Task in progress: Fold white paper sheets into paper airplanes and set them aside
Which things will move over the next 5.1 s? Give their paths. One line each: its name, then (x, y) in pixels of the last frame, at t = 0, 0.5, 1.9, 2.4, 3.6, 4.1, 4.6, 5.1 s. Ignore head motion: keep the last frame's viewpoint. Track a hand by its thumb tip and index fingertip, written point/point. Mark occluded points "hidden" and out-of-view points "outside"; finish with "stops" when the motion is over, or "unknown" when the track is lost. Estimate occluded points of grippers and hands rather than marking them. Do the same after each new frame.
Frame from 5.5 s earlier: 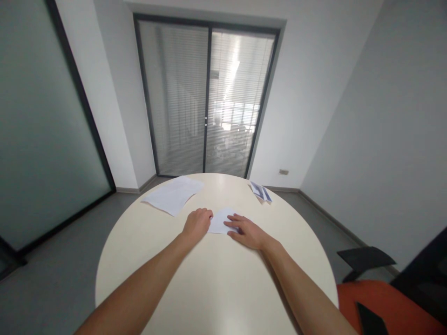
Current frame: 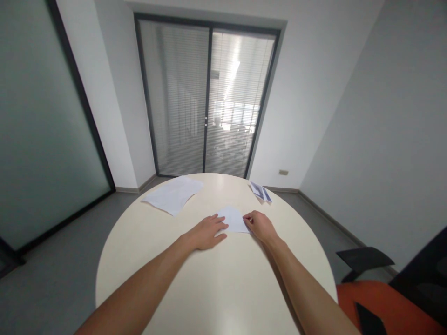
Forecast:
left hand: (226, 236)/(229, 227) (221, 229)/(224, 222) (210, 225)/(217, 221) (211, 225)/(217, 222) (210, 218)/(212, 221) (209, 218)/(213, 216) (206, 217)/(212, 214) (213, 221)/(219, 221)
right hand: (246, 219)/(243, 219) (237, 228)/(235, 216) (241, 228)/(240, 216) (242, 226)/(238, 218) (246, 223)/(240, 219) stops

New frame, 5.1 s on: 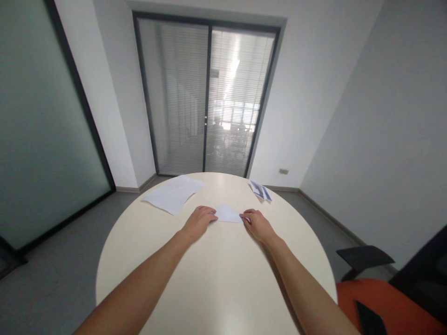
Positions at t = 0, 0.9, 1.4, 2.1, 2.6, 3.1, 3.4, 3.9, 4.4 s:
left hand: (212, 219)/(219, 219) (222, 230)/(225, 218) (222, 230)/(225, 218) (223, 226)/(223, 218) (222, 226)/(225, 217) (223, 227)/(225, 218) (222, 226)/(225, 219) stops
right hand: (244, 218)/(239, 217) (224, 229)/(227, 214) (229, 227)/(228, 214) (227, 229)/(223, 218) (229, 225)/(229, 213) (230, 225)/(227, 214) (230, 225)/(226, 216) (231, 223)/(229, 213) unknown

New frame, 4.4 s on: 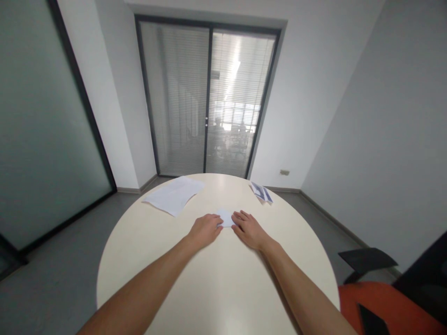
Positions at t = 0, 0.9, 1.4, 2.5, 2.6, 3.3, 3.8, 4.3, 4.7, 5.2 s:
left hand: (222, 227)/(224, 224) (220, 224)/(222, 225) (225, 226)/(224, 224) (222, 221)/(223, 223) (221, 220)/(223, 218) (220, 213)/(221, 217) (222, 215)/(224, 218) (221, 216)/(224, 213) (222, 216)/(226, 218) (218, 216)/(221, 205)

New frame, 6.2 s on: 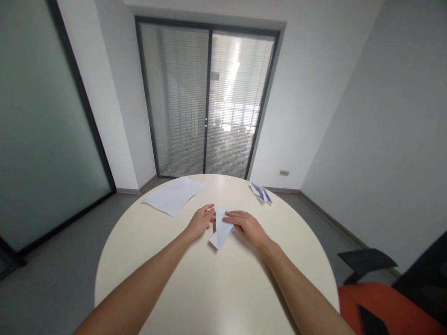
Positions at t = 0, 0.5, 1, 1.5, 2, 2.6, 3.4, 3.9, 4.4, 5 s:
folded white paper sheet: (223, 227) (223, 230) (223, 229) (228, 223) (227, 226) (223, 217) (225, 214) (227, 221) stops
left hand: (213, 211)/(216, 207) (213, 211)/(214, 215) (217, 211)/(217, 212) (219, 211)/(217, 213) (218, 212)/(215, 214) (212, 205)/(210, 207) (226, 228)/(231, 222) (220, 230)/(228, 231) (224, 232)/(230, 229) (223, 232)/(226, 229)
right hand: (235, 222)/(222, 220) (231, 223)/(220, 222) (235, 222)/(221, 217) (239, 215)/(233, 208) (238, 211)/(232, 208) (234, 219)/(234, 208) (234, 218)/(233, 213) (233, 225)/(230, 225) (232, 234)/(228, 221) (231, 226)/(230, 231)

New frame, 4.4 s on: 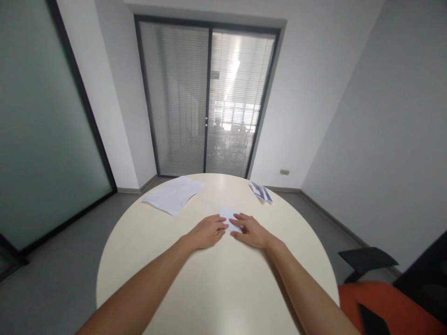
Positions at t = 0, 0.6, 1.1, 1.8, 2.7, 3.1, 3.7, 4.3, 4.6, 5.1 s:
folded white paper sheet: (228, 219) (228, 220) (227, 221) (227, 219) (228, 227) (230, 233) (230, 232) (226, 222) stops
left hand: (225, 231)/(231, 228) (224, 231)/(227, 228) (223, 229)/(225, 231) (223, 228)/(224, 229) (224, 236)/(225, 237) (226, 237)/(227, 241) (225, 235)/(226, 238) (222, 230)/(223, 231) (217, 224)/(219, 223) (217, 227)/(220, 224)
right hand: (233, 233)/(229, 220) (232, 226)/(231, 231) (233, 236)/(228, 231) (230, 232)/(228, 229) (231, 235)/(228, 219) (232, 230)/(228, 216) (232, 228)/(226, 220) (231, 230)/(225, 223) (230, 238)/(228, 223) (230, 228)/(225, 227)

